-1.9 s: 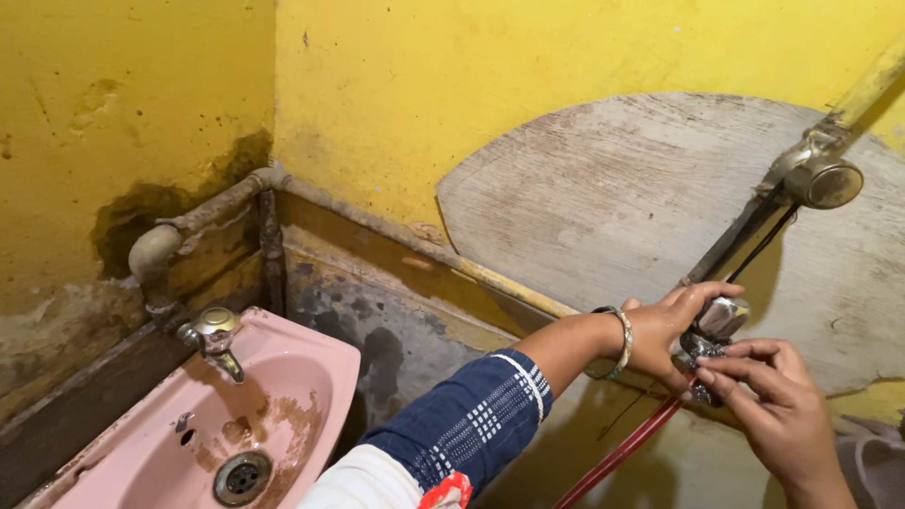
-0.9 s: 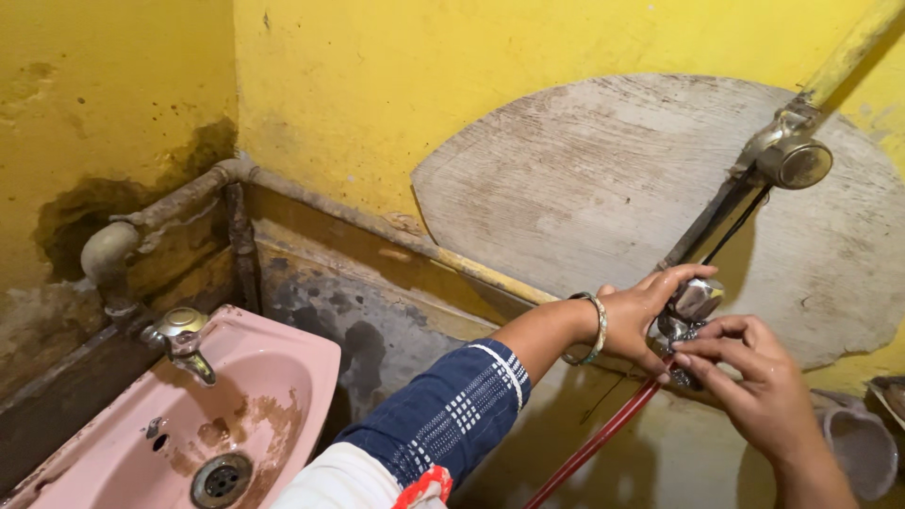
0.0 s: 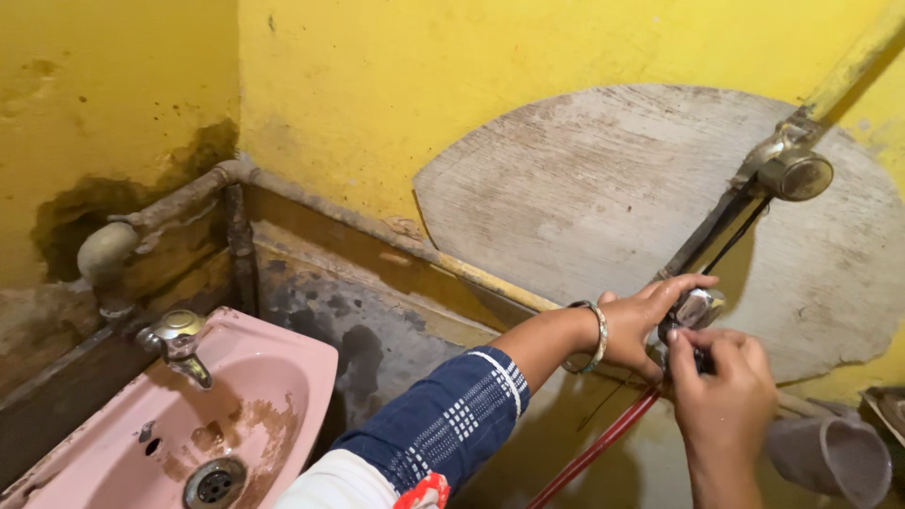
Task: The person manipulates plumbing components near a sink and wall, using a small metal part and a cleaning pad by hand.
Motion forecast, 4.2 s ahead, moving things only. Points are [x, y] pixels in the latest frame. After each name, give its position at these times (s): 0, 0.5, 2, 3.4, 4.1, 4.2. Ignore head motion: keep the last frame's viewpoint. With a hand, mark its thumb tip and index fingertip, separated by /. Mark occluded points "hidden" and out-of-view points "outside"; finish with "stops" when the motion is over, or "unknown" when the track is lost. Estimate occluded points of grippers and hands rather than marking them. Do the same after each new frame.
steel wool scrubber: [696, 353] [693, 354] [689, 356] [728, 308] [730, 310] [709, 332]
right hand: [680, 345]/[692, 340] [672, 339]/[681, 341] [697, 335]/[704, 332] [706, 327]/[715, 326] [710, 326]/[716, 324] [694, 342]/[702, 343]

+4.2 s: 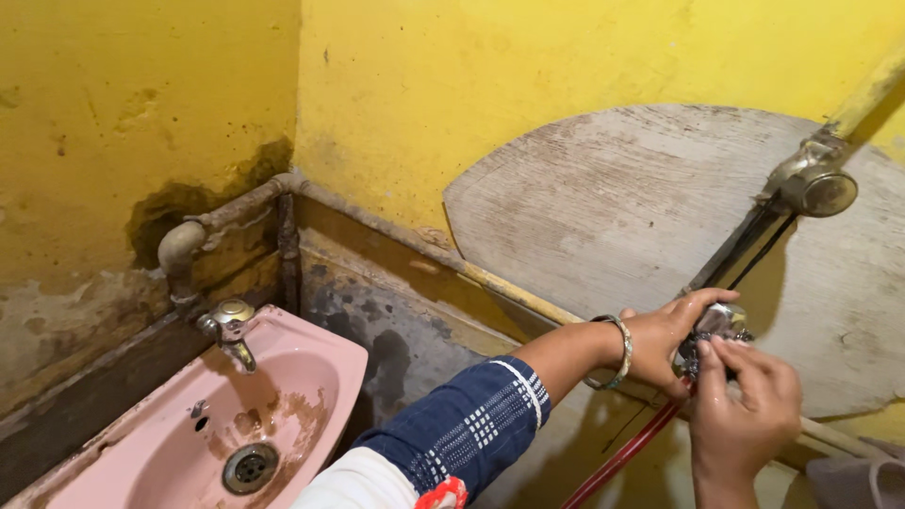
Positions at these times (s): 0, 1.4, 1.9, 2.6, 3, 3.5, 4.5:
steel wool scrubber: [728, 338] [746, 325] [737, 313] [736, 333] [736, 330] [735, 323] [726, 347]
right hand: [713, 347]/[721, 349] [726, 344]/[734, 336] [730, 335]/[740, 325] [721, 344]/[734, 344] [722, 348]/[732, 337] [723, 338]/[733, 331] [713, 352]/[729, 352]

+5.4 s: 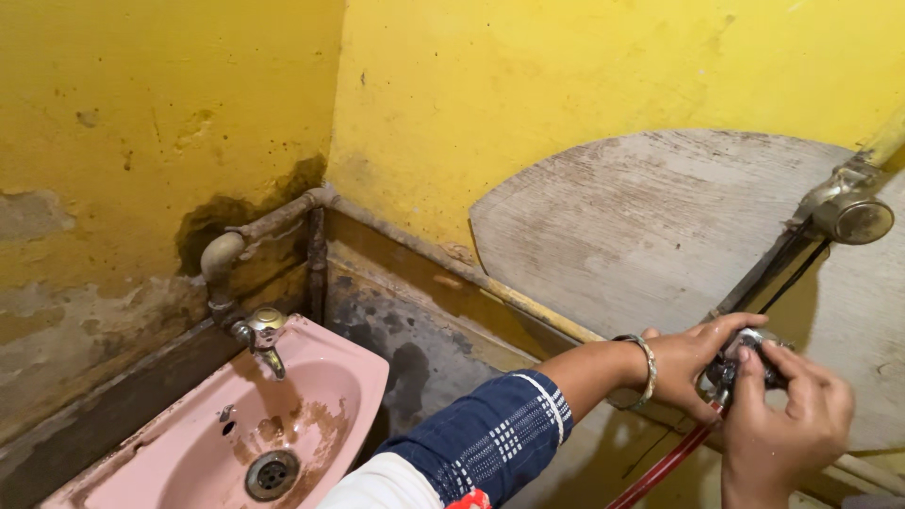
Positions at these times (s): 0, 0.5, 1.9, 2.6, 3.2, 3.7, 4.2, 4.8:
steel wool scrubber: [761, 359] [754, 344] [736, 368] [752, 349] [750, 345] [759, 348] [761, 368] [767, 357]
right hand: [751, 362]/[765, 358] [754, 364]/[760, 362] [740, 372]/[748, 374] [751, 360]/[762, 363] [758, 350]/[767, 343] [751, 362]/[768, 354] [750, 384]/[770, 372] [753, 383]/[769, 369]

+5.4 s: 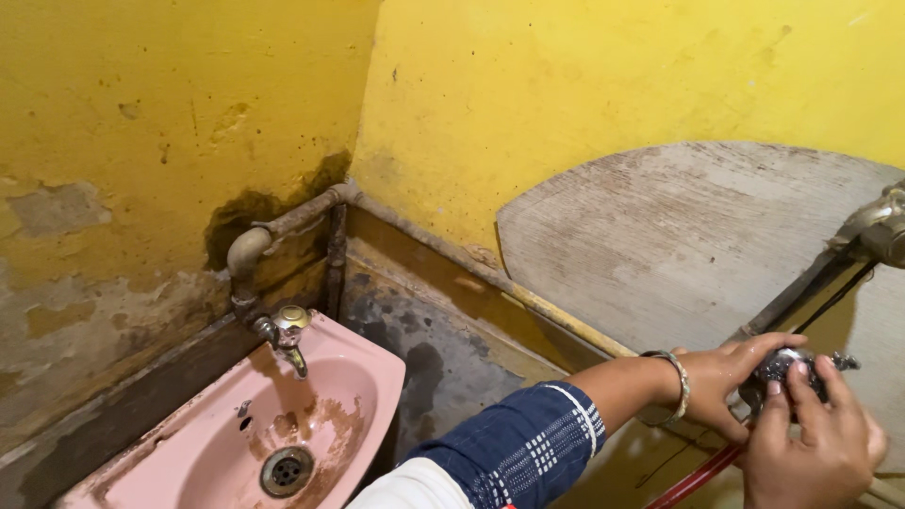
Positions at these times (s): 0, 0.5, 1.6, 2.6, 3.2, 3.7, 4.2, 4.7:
steel wool scrubber: [799, 368] [803, 364] [804, 358] [763, 393] [768, 395] [792, 404] [797, 384] [785, 390]
right hand: [783, 406]/[797, 384] [797, 396]/[810, 391] [804, 379]/[819, 375] [769, 394]/[783, 394] [773, 391]/[784, 396] [814, 393]/[818, 394] [805, 385]/[819, 390] [797, 393]/[810, 392]

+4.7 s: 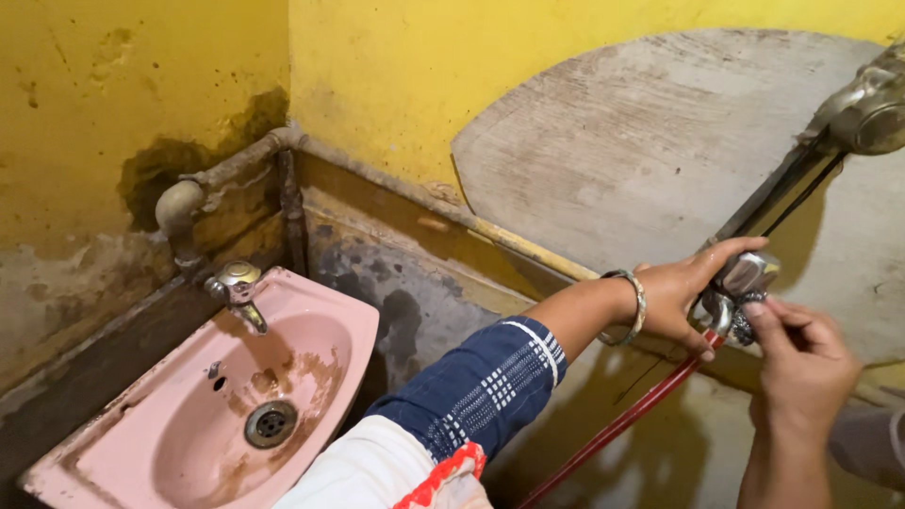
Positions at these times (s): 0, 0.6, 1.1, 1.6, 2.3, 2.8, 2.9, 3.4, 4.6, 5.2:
steel wool scrubber: [747, 314] [750, 324] [687, 305] [367, 347] hidden hidden hidden hidden hidden hidden
round metal sink tap knob: [238, 276] [238, 276] [238, 276] [238, 276] [238, 276] [234, 282] [234, 281] [231, 286] [237, 280] [260, 271]
left hand: [708, 365]/[764, 238] [716, 369]/[778, 241] [603, 297]/[625, 273] [358, 313]/[372, 326] [324, 343]/[347, 345] [313, 328]/[333, 332] [313, 327]/[333, 331] [316, 319]/[333, 328] [335, 316]/[352, 328] [326, 308]/[343, 317]
right hand: [758, 316]/[770, 314] [765, 321]/[780, 320] [702, 321]/[725, 308] [359, 346]/[369, 338] [320, 310]/[316, 307] [219, 298]/[253, 276] [220, 298]/[255, 278] [221, 305]/[243, 283] [225, 300]/[235, 250] [258, 287]/[260, 254]

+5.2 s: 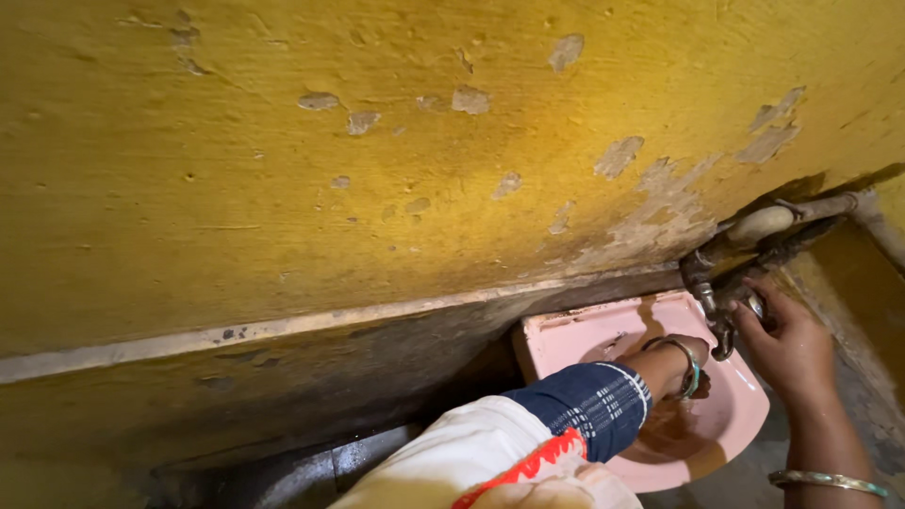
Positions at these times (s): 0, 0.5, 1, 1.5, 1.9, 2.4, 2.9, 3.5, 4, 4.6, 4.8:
left hand: [697, 341]/[701, 360] [696, 341]/[701, 358] [690, 342]/[697, 357] [685, 341]/[693, 355] [692, 339]/[699, 351] [689, 352]/[697, 364] [692, 364]/[699, 375] [680, 368]/[688, 379] [792, 402]/[801, 413] outside outside
right hand: [734, 311]/[752, 284] [732, 302]/[759, 275] [704, 366]/[700, 362] [714, 355]/[704, 353] [716, 375]/[711, 360] [705, 371]/[698, 359] [720, 372]/[717, 361] [728, 379]/[732, 368] outside outside outside

